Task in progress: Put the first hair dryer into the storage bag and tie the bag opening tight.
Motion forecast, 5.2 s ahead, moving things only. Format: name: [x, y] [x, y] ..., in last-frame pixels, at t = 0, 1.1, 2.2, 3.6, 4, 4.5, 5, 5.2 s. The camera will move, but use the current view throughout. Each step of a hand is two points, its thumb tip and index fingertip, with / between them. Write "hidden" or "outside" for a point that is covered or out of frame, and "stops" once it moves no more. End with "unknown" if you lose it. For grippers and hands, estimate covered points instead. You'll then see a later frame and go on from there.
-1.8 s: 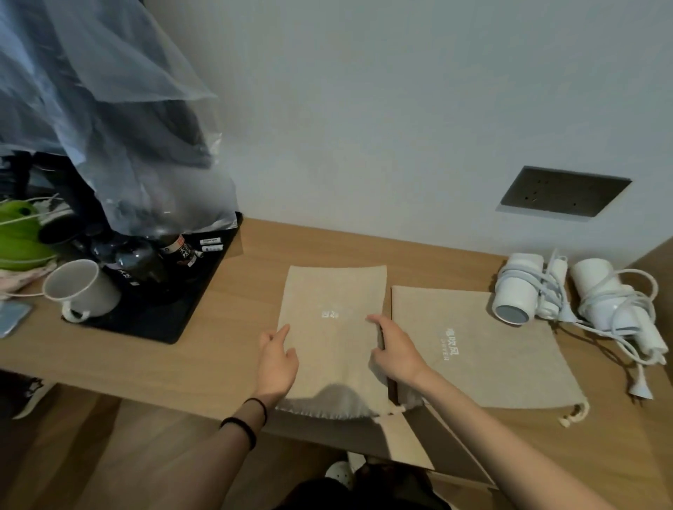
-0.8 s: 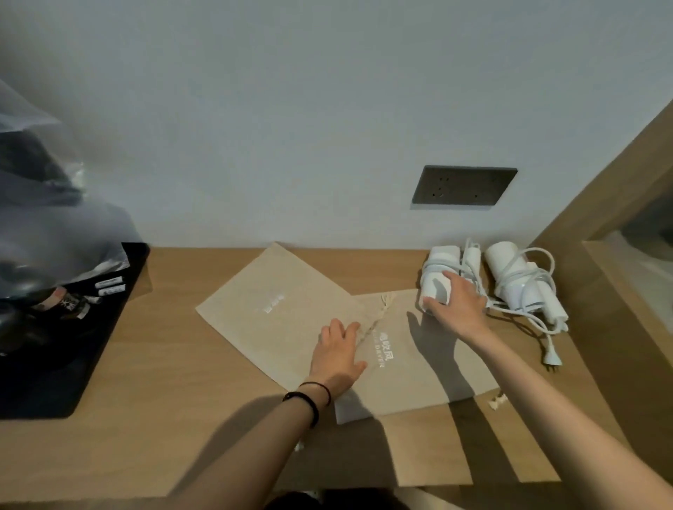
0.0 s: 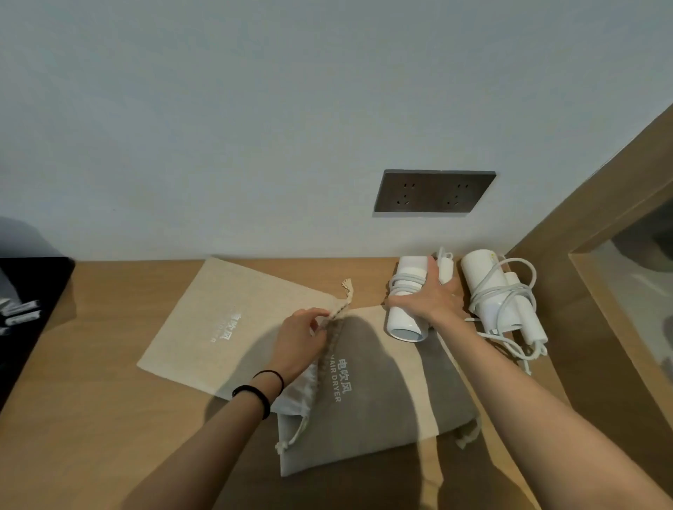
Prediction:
beige drawstring storage bag: [242, 334] [192, 349] [171, 348] [146, 369] [149, 362] [158, 355] [209, 333] [211, 315]
white folded hair dryer with cord: [417, 294] [318, 360] [255, 408] [248, 390] [233, 400] [230, 404] [203, 367] hidden
left hand: [325, 323]/[330, 309] [267, 324]/[267, 315] [201, 399]/[220, 355] [219, 441]/[222, 372] [198, 438]/[187, 374] [207, 421]/[187, 377] [139, 378]/[156, 340] [104, 289]/[126, 249]
right hand: [385, 302]/[430, 259] [330, 423]/[297, 332] [222, 424]/[251, 356] [232, 423]/[270, 355] [248, 385]/[261, 370] [252, 359]/[259, 352] [289, 302]/[282, 301] [313, 222]/[304, 212]

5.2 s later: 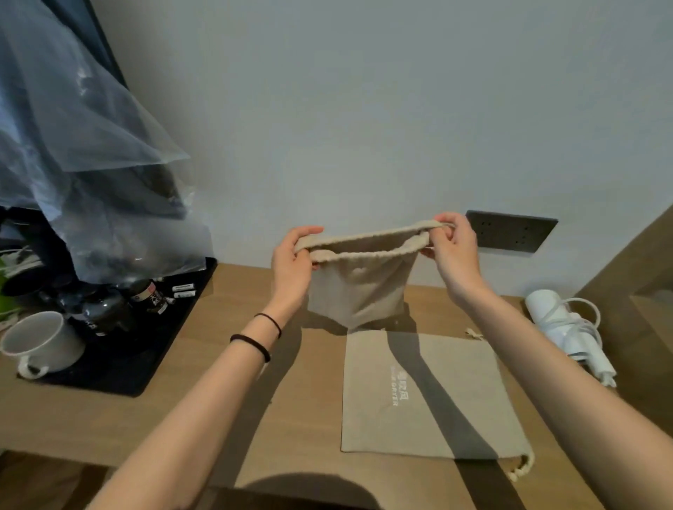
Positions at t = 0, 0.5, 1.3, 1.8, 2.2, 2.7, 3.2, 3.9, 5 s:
beige drawstring storage bag: [360, 279] [421, 267] [454, 334] [433, 377] [441, 335] [447, 347] stops
left hand: [300, 253]/[320, 230] [366, 220]/[380, 207] [406, 322]/[404, 337] [393, 405]/[406, 398] [391, 362]/[399, 340] [373, 383]/[373, 379] [345, 369]/[341, 373] [445, 417]/[458, 393] [416, 414]/[409, 380]
right hand: [435, 225]/[430, 218] [499, 223]/[493, 209] [521, 348]/[523, 356] [453, 417]/[448, 394] [480, 369]/[473, 341] [404, 396]/[394, 373] [406, 388]/[403, 385] [490, 447]/[493, 439] [494, 442]/[497, 432]

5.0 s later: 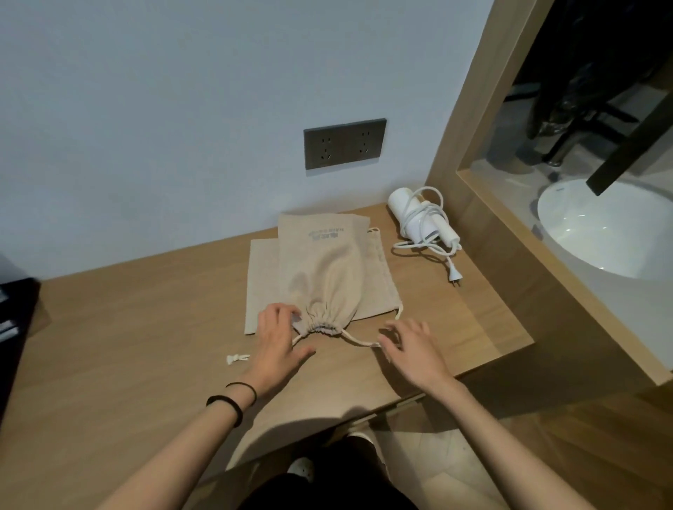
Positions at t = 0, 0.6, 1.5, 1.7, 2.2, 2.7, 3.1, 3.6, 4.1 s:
left hand: [314, 342]/[299, 316] [291, 334]/[286, 349] [319, 330]/[314, 345] [308, 327]/[299, 340] [295, 335]/[299, 318] [298, 331]/[300, 323] [293, 286]/[304, 288] [314, 285]/[317, 301] [320, 308]/[308, 320]
right hand: [381, 334]/[384, 325] [360, 326]/[357, 340] [351, 327]/[352, 338] [356, 327]/[359, 343] [364, 321]/[365, 323] [367, 328]/[359, 323] [332, 290]/[319, 297] [307, 323]/[304, 334] [341, 313]/[333, 312]

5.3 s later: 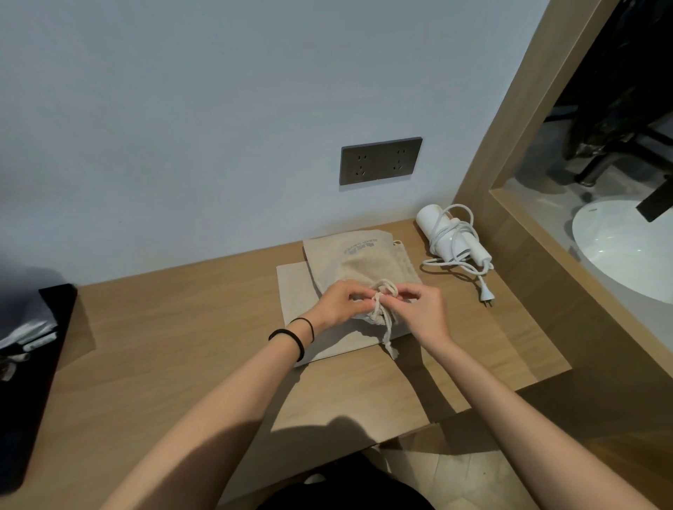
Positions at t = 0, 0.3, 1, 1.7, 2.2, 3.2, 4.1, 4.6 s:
left hand: [374, 304]/[379, 297] [352, 295]/[355, 295] [368, 300]/[365, 312] [378, 299]/[379, 299] [374, 332]/[361, 349] [394, 295]/[397, 296] [383, 287]/[392, 295] [370, 284]/[371, 296]
right hand: [378, 296]/[381, 292] [418, 299]/[407, 300] [398, 297]/[394, 299] [376, 317]/[376, 333] [389, 323]/[386, 322] [399, 298]/[396, 295] [417, 303]/[417, 309] [403, 287]/[404, 305]

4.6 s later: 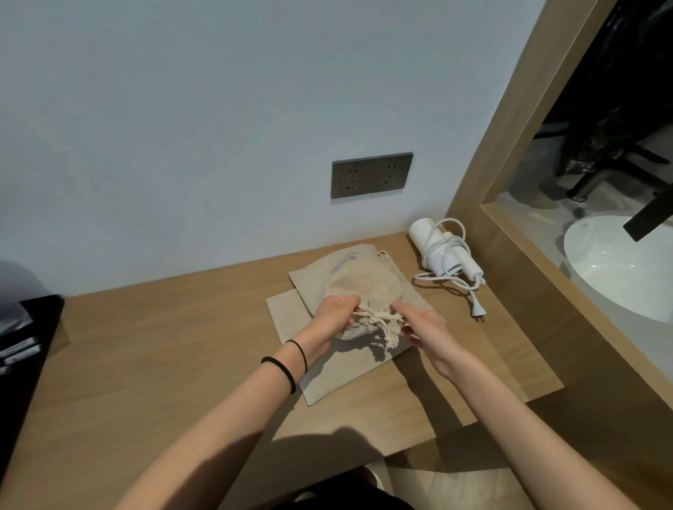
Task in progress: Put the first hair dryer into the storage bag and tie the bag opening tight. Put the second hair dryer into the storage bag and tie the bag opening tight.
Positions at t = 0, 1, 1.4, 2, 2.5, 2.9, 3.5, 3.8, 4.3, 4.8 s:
beige drawstring storage bag: [352, 286] [349, 304] [352, 302] [331, 293] [233, 318] [225, 324] stops
beige drawstring storage bag: [342, 363] [342, 363] [342, 363] [342, 363] [342, 363] [342, 363] [342, 363] [353, 311] [350, 322] [335, 324]
left hand: [358, 300]/[359, 312] [323, 287]/[326, 287] [335, 285]/[309, 280] [326, 277]/[299, 266] [223, 291]/[193, 278] [216, 298]/[186, 288] [306, 312]/[296, 282] [360, 348]/[356, 324] [403, 327]/[386, 306] [425, 317]/[395, 286]
right hand: [391, 303]/[392, 321] [386, 292]/[395, 286] [365, 271]/[378, 257] [333, 265]/[345, 249] [236, 290]/[258, 270] [229, 305]/[246, 276] [357, 317]/[353, 311] [400, 350]/[393, 337] [444, 279]/[445, 256] [424, 259]/[441, 229]

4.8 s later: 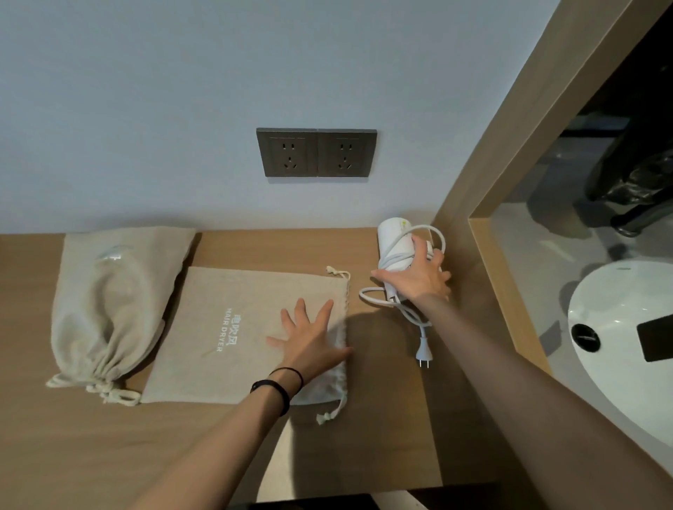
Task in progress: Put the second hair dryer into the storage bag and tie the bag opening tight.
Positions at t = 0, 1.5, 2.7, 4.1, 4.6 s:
white folded hair dryer with cord: [408, 261] [275, 323] [266, 334] [275, 281] [219, 259]
left hand: [351, 348]/[330, 299] [271, 372]/[265, 367] [259, 354]/[256, 350] [244, 280]/[240, 227] [162, 245]/[164, 208]
right hand: [374, 275]/[411, 238] [262, 350]/[270, 301] [279, 328]/[273, 337] [304, 291]/[304, 249] [260, 295]/[254, 245]

